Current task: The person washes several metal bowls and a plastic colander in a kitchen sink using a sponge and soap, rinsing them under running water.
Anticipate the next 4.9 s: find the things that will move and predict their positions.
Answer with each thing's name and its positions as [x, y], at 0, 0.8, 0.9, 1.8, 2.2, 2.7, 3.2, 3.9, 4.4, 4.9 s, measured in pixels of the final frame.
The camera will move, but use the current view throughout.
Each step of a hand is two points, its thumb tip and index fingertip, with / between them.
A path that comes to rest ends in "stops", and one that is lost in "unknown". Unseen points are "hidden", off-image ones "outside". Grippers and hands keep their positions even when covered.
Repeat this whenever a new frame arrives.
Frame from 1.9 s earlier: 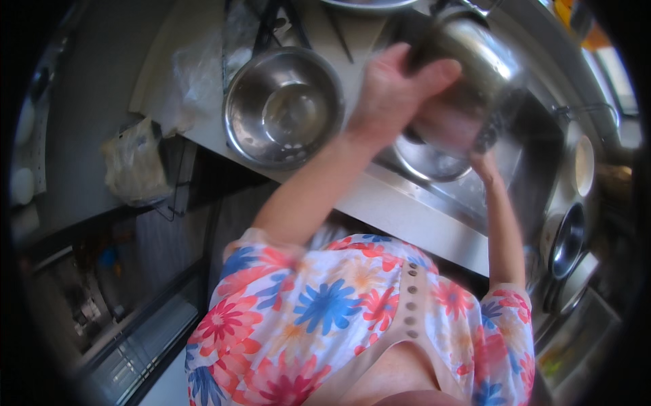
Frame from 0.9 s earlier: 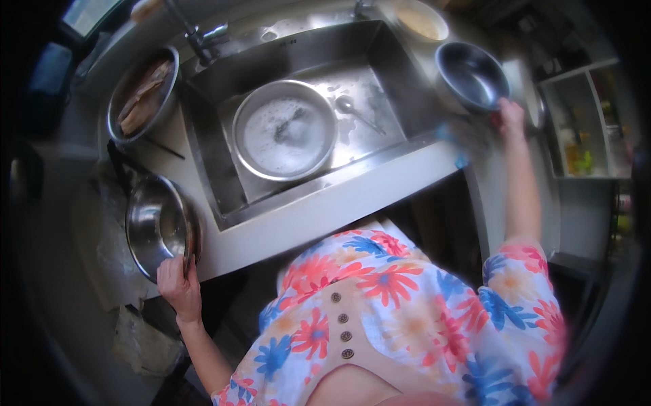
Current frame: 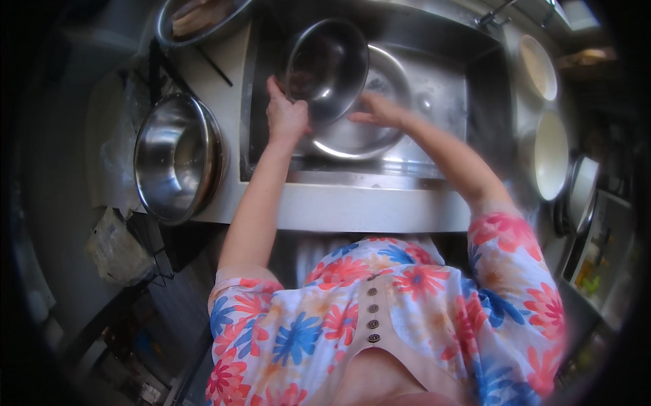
small steel bowl: [325, 71] [335, 84] [336, 84] [343, 83] [343, 78] [351, 98] [331, 74] [338, 89] [351, 80] [334, 88]
steel wool scrubber: hidden hidden hidden hidden hidden [374, 56] [361, 55] [339, 54] [374, 59] [337, 52]
left hand: [301, 104]/[279, 85] [316, 99]/[301, 74] [315, 99]/[300, 75] [317, 88]/[302, 77] [317, 90]/[302, 73] [325, 83]/[333, 94] [294, 67]/[314, 72] [322, 70]/[330, 81] [341, 70]/[349, 84] [316, 69]/[331, 84]
right hand: [350, 119]/[350, 98] [352, 116]/[341, 94] [341, 122]/[331, 97] [340, 119]/[334, 97] [355, 109]/[348, 97] [380, 72]/[367, 58] [364, 100]/[366, 90] [339, 77]/[340, 62] [369, 55]/[371, 52] [336, 84]/[334, 64]

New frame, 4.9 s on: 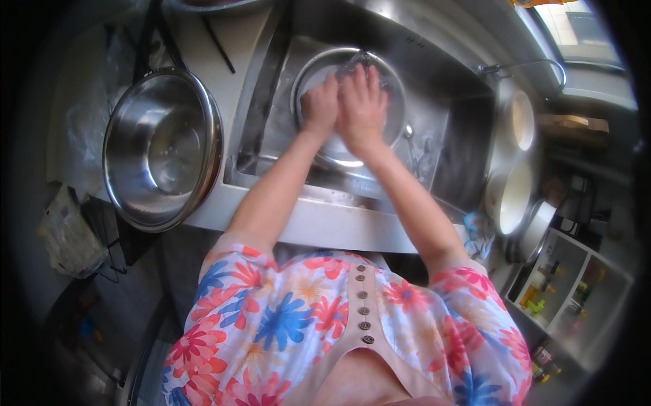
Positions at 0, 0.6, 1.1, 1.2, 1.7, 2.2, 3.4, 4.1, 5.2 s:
small steel bowl: [348, 99] [346, 80] [350, 91] [358, 87] [368, 116] [381, 120] [345, 86] [341, 91] [354, 91]
steel wool scrubber: [359, 64] [370, 57] [378, 52] [380, 51] hidden hidden hidden hidden [375, 64]
left hand: [335, 74]/[340, 92] [316, 61]/[320, 77] [332, 67]/[334, 86] [336, 70]/[336, 87] [350, 70]/[346, 89] [370, 80]/[360, 95] [329, 79]/[336, 90] [331, 86]/[331, 94] [334, 75]/[338, 87]
right hand: [347, 95]/[353, 74] [351, 134]/[348, 124] [362, 73]/[368, 72] [378, 53]/[380, 60] [380, 72]/[385, 71] [393, 81]/[397, 83] [374, 76]/[374, 68] [387, 101]/[385, 94] [377, 56]/[373, 67]

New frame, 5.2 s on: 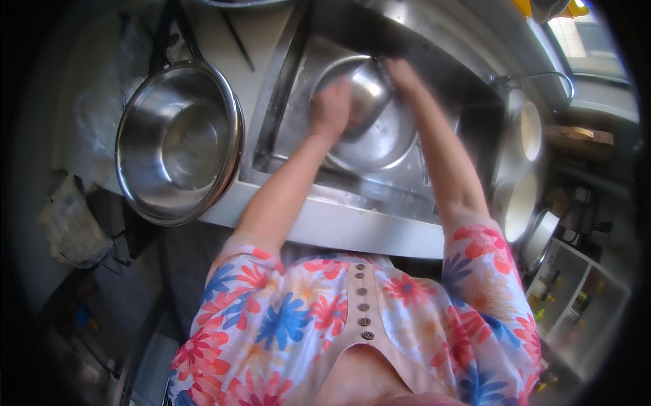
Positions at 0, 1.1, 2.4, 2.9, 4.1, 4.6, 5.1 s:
small steel bowl: [361, 95] [368, 92] [346, 101] [349, 97] [353, 97] [364, 100] [353, 95]
steel wool scrubber: [381, 69] [413, 104] hidden hidden hidden hidden hidden
left hand: [342, 80]/[345, 92] [333, 66]/[333, 82] [347, 97]/[351, 66] [359, 99]/[334, 57] [362, 96]/[340, 61] [374, 79]/[342, 51] [364, 88]/[353, 59]
right hand: [383, 61]/[379, 72] [404, 108]/[410, 97] [341, 143]/[331, 125] [310, 135]/[308, 117] [324, 140]/[321, 121] [341, 141]/[341, 117] [338, 131]/[327, 115]

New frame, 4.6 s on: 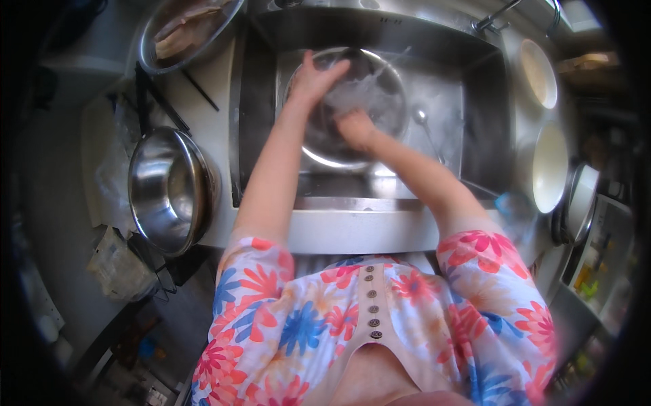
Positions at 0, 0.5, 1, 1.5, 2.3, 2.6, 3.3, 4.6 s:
small steel bowl: [346, 96] [331, 95] [335, 98] [336, 111] [351, 103] [349, 111] [317, 102] [341, 118]
left hand: [345, 73]/[310, 56] [338, 86]/[321, 60] [326, 78]/[309, 64] [328, 79]/[315, 70] [320, 100]/[315, 76] [320, 97]/[320, 72] [306, 108]/[302, 80] [332, 101]/[320, 77]
right hand: [343, 142]/[337, 118] [336, 133]/[322, 121] [318, 96]/[314, 96] [321, 89]/[320, 86] [362, 97]/[358, 90] [342, 70]/[340, 61] [340, 130]/[338, 110] [375, 85]/[370, 76]

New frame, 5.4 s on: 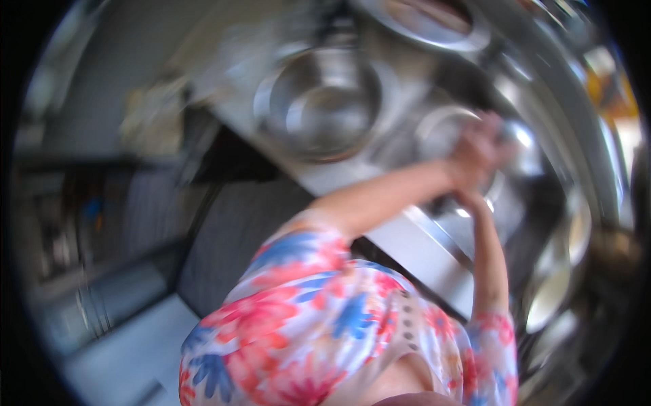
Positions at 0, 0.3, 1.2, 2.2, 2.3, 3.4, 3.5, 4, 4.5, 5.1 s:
small steel bowl: [503, 147] [539, 159] [562, 143] [571, 172] stops
cream floral enamel bowl: [547, 294] [547, 294] [546, 293] [471, 141] [470, 143] [463, 151] [470, 150] [464, 151] [466, 153] [467, 158]
left hand: [500, 165]/[517, 148] [495, 151]/[523, 133] [553, 119]/[537, 114] [444, 143]/[457, 112] [444, 144]/[456, 113] [457, 138]/[449, 108] [463, 140]/[453, 110] [467, 130]/[449, 112] [469, 140]/[447, 117] [458, 147]/[442, 127]
right hand: [441, 192]/[440, 183] [502, 178]/[505, 173] [520, 307]/[522, 298] [435, 177]/[432, 164] [441, 174]/[439, 162] [424, 165]/[429, 149] [431, 166]/[437, 149] [424, 170]/[428, 151] [433, 172]/[439, 152] [430, 179]/[431, 165]

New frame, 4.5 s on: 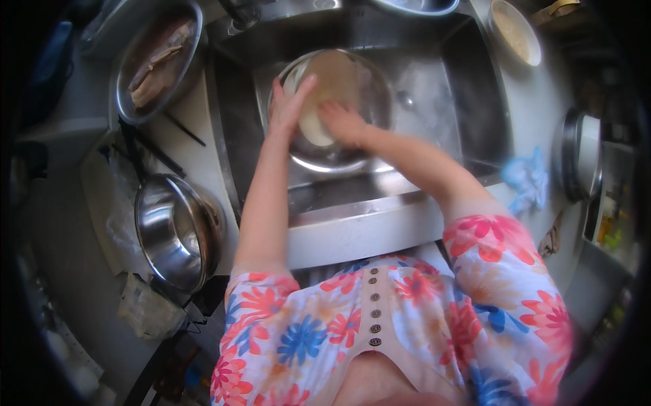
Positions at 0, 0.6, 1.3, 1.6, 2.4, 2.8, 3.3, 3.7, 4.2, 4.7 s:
cream floral enamel bowl: [323, 97] [330, 98] [343, 108] [314, 96] [329, 120] [325, 123] [328, 101] [327, 118] [310, 109] [296, 115]
steel wool scrubber: hidden hidden [385, 135] [366, 146] [317, 109] [308, 99] [314, 104] [331, 97] [348, 92] [410, 104]
left hand: [311, 87]/[284, 85] [311, 103]/[290, 97] [291, 121]/[285, 119] [274, 120]/[288, 109] [284, 81]/[299, 81] [281, 107]/[296, 95] [287, 87]/[297, 82] [284, 99]/[300, 97] [268, 105]/[282, 102] [244, 120]/[258, 112]
right hand: [329, 132]/[316, 112] [331, 143]/[320, 130] [366, 101]/[359, 97] [361, 105]/[343, 105] [321, 118]/[309, 96] [307, 127]/[302, 94] [319, 126]/[298, 110] [333, 74]/[331, 81] [342, 74]/[339, 71] [396, 90]/[396, 91]

